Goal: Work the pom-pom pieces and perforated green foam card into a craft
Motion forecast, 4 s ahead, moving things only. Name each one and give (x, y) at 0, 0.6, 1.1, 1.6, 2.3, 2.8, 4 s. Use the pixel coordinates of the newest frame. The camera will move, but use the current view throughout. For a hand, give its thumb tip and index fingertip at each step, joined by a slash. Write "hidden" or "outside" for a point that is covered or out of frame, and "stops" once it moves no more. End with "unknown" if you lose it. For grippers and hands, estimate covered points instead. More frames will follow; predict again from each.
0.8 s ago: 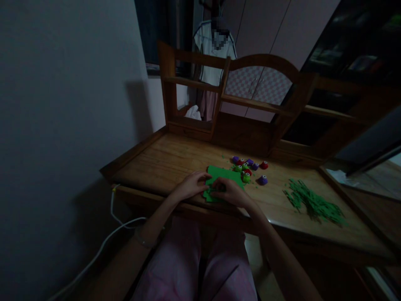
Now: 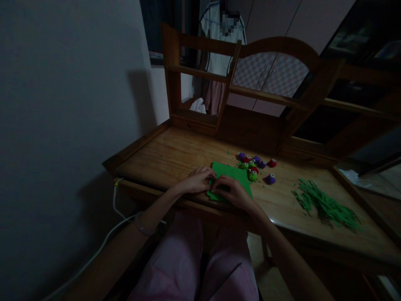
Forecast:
thin green foam strip: (212, 184) (216, 187) (218, 186) (220, 190) (231, 192) (232, 189) hidden
left hand: (212, 187)/(216, 181) (214, 189)/(216, 182) (215, 190)/(215, 183) (218, 189)/(215, 182) (222, 189)/(216, 180) (219, 193)/(233, 188) (223, 194)/(233, 187)
right hand: (214, 192)/(213, 191) (225, 200)/(221, 191) (222, 194)/(221, 193) (233, 200)/(227, 188) (238, 202)/(234, 199) (236, 196)/(234, 195) (294, 208)/(291, 197)

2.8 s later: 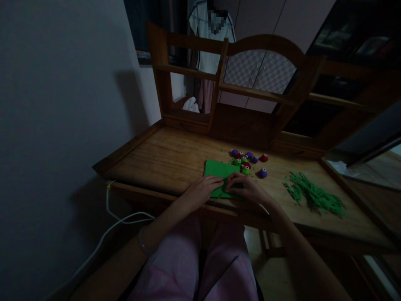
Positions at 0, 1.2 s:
right hand: (230, 192)/(228, 190) (283, 199)/(281, 188)

